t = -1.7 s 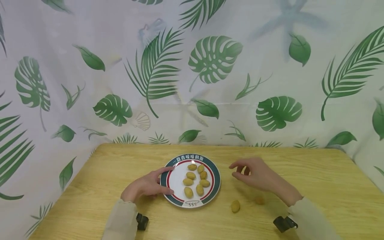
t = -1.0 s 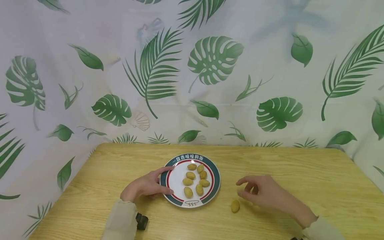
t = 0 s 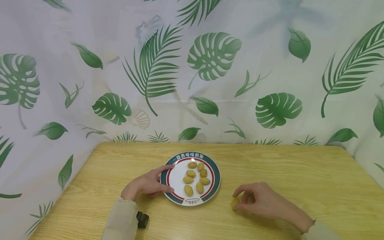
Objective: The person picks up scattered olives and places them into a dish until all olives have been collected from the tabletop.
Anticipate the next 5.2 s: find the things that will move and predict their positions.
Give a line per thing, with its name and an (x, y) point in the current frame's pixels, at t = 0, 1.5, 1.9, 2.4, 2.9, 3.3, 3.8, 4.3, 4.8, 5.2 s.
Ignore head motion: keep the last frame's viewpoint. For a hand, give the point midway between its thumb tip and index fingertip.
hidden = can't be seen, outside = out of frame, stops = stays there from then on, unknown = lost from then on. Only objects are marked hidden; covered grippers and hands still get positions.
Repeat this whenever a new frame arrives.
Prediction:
yellow-green olive: (235, 203) (227, 190) (219, 182) (209, 177) (197, 173) (189, 171) (185, 170) (185, 173) stops
right hand: (236, 196) (230, 185) (222, 178) (212, 173) (202, 169) (194, 168) (190, 167) (190, 168) (193, 166) (204, 162)

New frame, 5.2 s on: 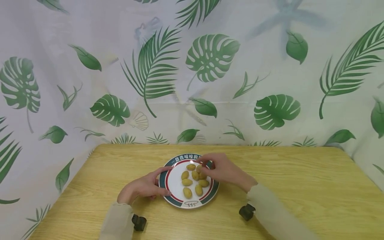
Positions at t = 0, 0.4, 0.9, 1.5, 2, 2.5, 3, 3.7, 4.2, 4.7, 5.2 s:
yellow-green olive: (260, 199) (260, 199) (260, 199) (260, 199) (260, 199) (260, 199) (260, 199) (260, 199) (257, 189) (247, 180) (236, 178)
right hand: (203, 163) (212, 162) (226, 161) (239, 167) (252, 174) (261, 186) (259, 192) (258, 193) (256, 184) (248, 176) (237, 174)

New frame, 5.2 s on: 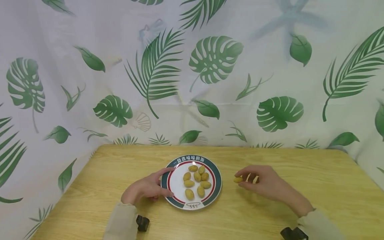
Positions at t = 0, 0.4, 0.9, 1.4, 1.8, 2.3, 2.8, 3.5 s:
yellow-green olive: (238, 179) (233, 178) (225, 175) (212, 175) (197, 178) (186, 180) (181, 185) (182, 185)
right hand: (240, 176) (235, 174) (228, 172) (216, 172) (202, 173) (192, 177) stops

